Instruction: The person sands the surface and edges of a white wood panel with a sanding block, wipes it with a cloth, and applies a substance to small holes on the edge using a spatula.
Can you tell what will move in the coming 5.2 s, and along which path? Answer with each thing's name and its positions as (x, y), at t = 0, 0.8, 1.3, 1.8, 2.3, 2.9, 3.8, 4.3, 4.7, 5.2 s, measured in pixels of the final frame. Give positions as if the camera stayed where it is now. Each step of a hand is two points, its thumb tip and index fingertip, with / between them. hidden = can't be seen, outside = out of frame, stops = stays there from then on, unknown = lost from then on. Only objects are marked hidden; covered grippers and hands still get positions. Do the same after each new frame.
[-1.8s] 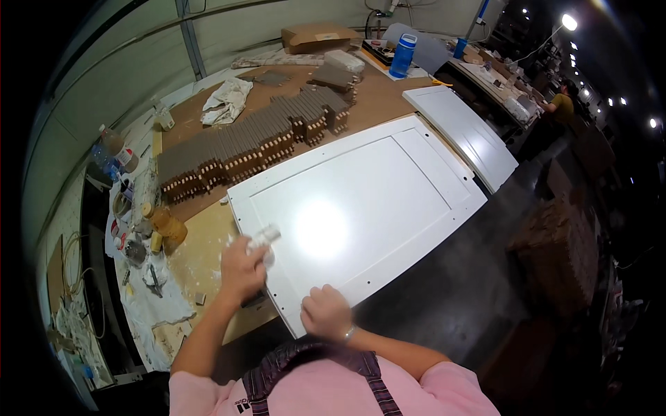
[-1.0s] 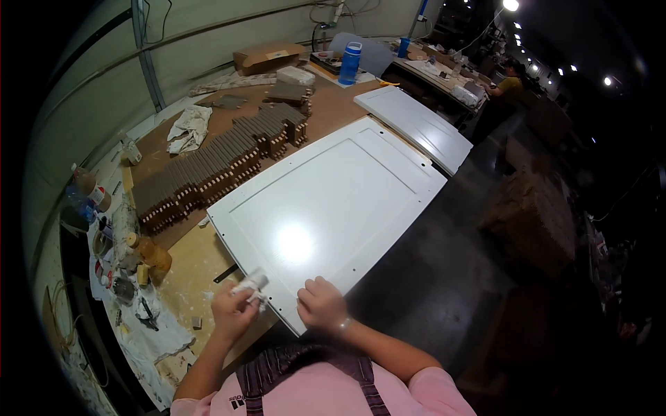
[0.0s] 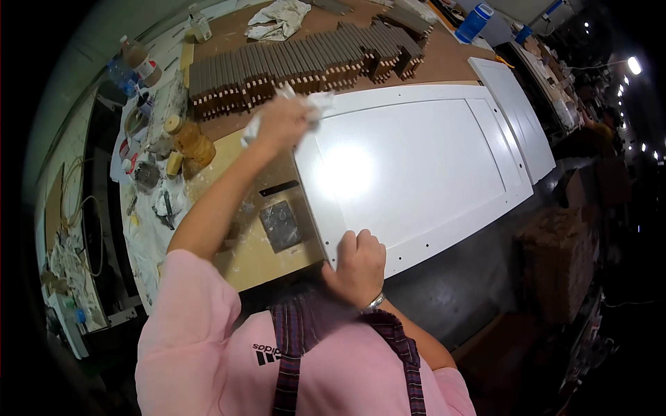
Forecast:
white wiping cloth: (300, 108) (434, 209) (379, 250) (358, 245) (495, 181) (489, 158) (479, 138) (479, 146) (485, 167) (475, 198)
left hand: (313, 129)/(315, 123) (346, 158)/(348, 143) (354, 165)/(356, 152) (349, 168)/(353, 154) (331, 168)/(340, 155) (490, 146)/(489, 127) (492, 176)/(493, 147) (489, 172)/(499, 153) (484, 180)/(488, 156) (489, 204)/(479, 176)
right hand: (330, 260)/(346, 246) (434, 209)/(447, 192) (407, 247)/(405, 235) (344, 273)/(346, 253) (498, 194)/(498, 185) (517, 168)/(517, 169) (512, 169)/(509, 180) (510, 169)/(509, 179) (508, 169)/(508, 175) (469, 198)/(465, 172)

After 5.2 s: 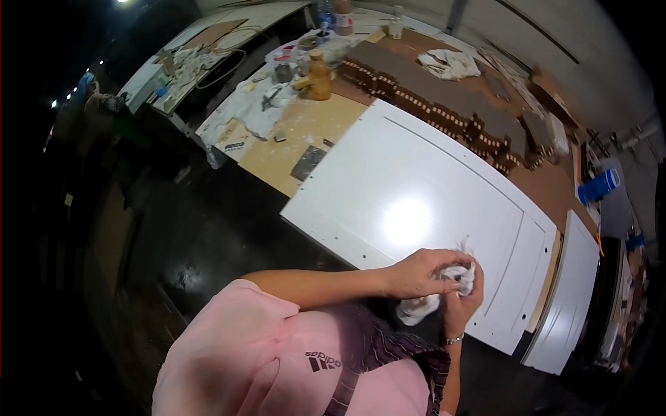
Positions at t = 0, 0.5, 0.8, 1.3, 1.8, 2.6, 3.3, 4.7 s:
white wiping cloth: (450, 281) (429, 260) (438, 266) (434, 271) (426, 266) (426, 261) stops
small metal spatula blade with white putty: (272, 99) (272, 99) (280, 95) (286, 93) (328, 127) (315, 155) (300, 193) (291, 190)
left hand: (453, 288)/(469, 260) (276, 111)/(278, 109) (279, 98)/(277, 100) (282, 95)/(282, 99) (316, 126)/(320, 124) (304, 155)/(314, 147) (294, 192)/(304, 185) (283, 189)/(284, 190)
right hand: (447, 280)/(465, 258) (434, 273)/(443, 247) (439, 277)/(450, 256) (438, 277)/(450, 258) (430, 276)/(444, 253) (429, 274)/(442, 250) stops

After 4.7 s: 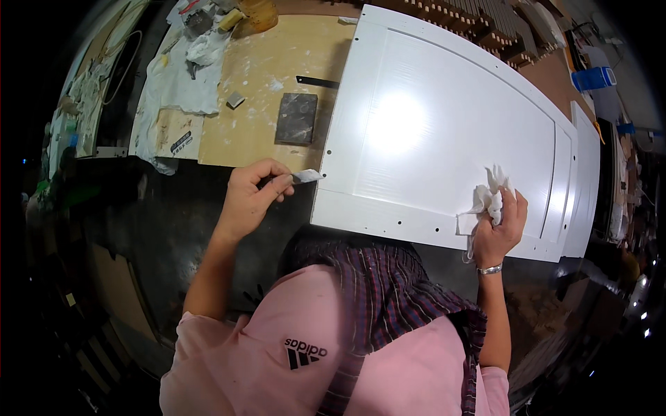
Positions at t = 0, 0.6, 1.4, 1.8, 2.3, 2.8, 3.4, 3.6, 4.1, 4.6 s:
small metal spatula blade with white putty: (301, 178) (305, 189) (309, 177) (321, 178) (330, 179) (329, 167) (325, 153) (329, 153) (322, 119) (321, 148)
left hand: (288, 181)/(290, 179) (293, 192)/(295, 197) (298, 181)/(300, 187) (305, 180)/(305, 186) (313, 172)/(312, 179) (314, 158)/(313, 167) (312, 151)/(309, 160) (313, 144)/(310, 153) (308, 125)/(310, 130) (308, 148)/(314, 138)
right hand: (492, 212)/(501, 186) (495, 213)/(503, 187) (496, 214)/(503, 187) (484, 201)/(491, 175) (486, 198)/(496, 177) stops

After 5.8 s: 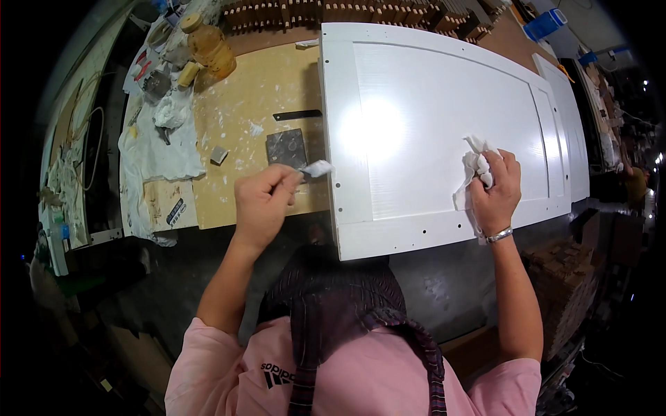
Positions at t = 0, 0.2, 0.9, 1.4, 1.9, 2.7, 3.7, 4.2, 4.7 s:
small metal spatula blade with white putty: (313, 171) (306, 159) (318, 173) (307, 152) (307, 155) (309, 143) (310, 126) (313, 119) (310, 113)
left hand: (295, 173)/(296, 180) (293, 167)/(293, 171) (297, 176)/(295, 174) (294, 159)/(296, 166) (296, 163)/(300, 171) (295, 149)/(297, 158) (299, 133)/(303, 142) (302, 125)/(306, 135) (301, 119)/(305, 128)

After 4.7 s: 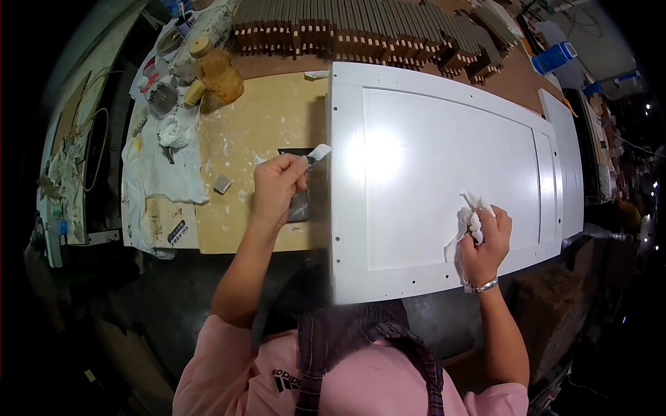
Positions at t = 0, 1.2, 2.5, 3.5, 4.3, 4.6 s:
small metal spatula blade with white putty: (315, 155) (319, 187) (326, 233) (312, 215) (330, 246) (333, 242)
left hand: (306, 161)/(309, 170) (306, 189)/(309, 199) (304, 233)/(308, 228) (297, 224)/(298, 215) (311, 242)/(312, 255) (315, 239)/(314, 254)

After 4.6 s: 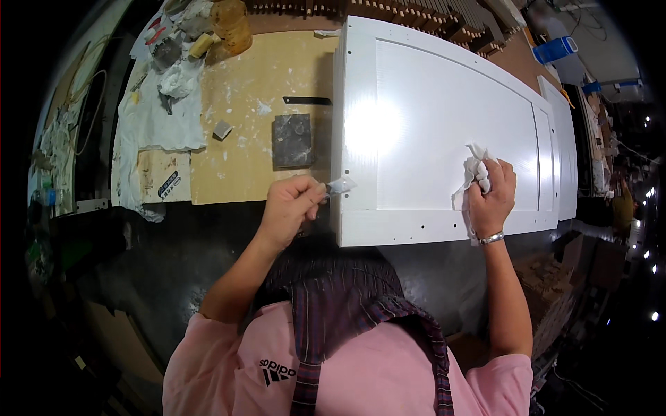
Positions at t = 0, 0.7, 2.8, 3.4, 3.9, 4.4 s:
small metal spatula blade with white putty: (336, 187) (319, 203) (323, 213) (325, 207) (326, 231) (325, 243)
left hand: (318, 184)/(316, 199) (311, 200)/(309, 214) (306, 220)/(312, 202) (305, 213)/(311, 196) (308, 236)/(317, 220) (308, 245)/(320, 232)

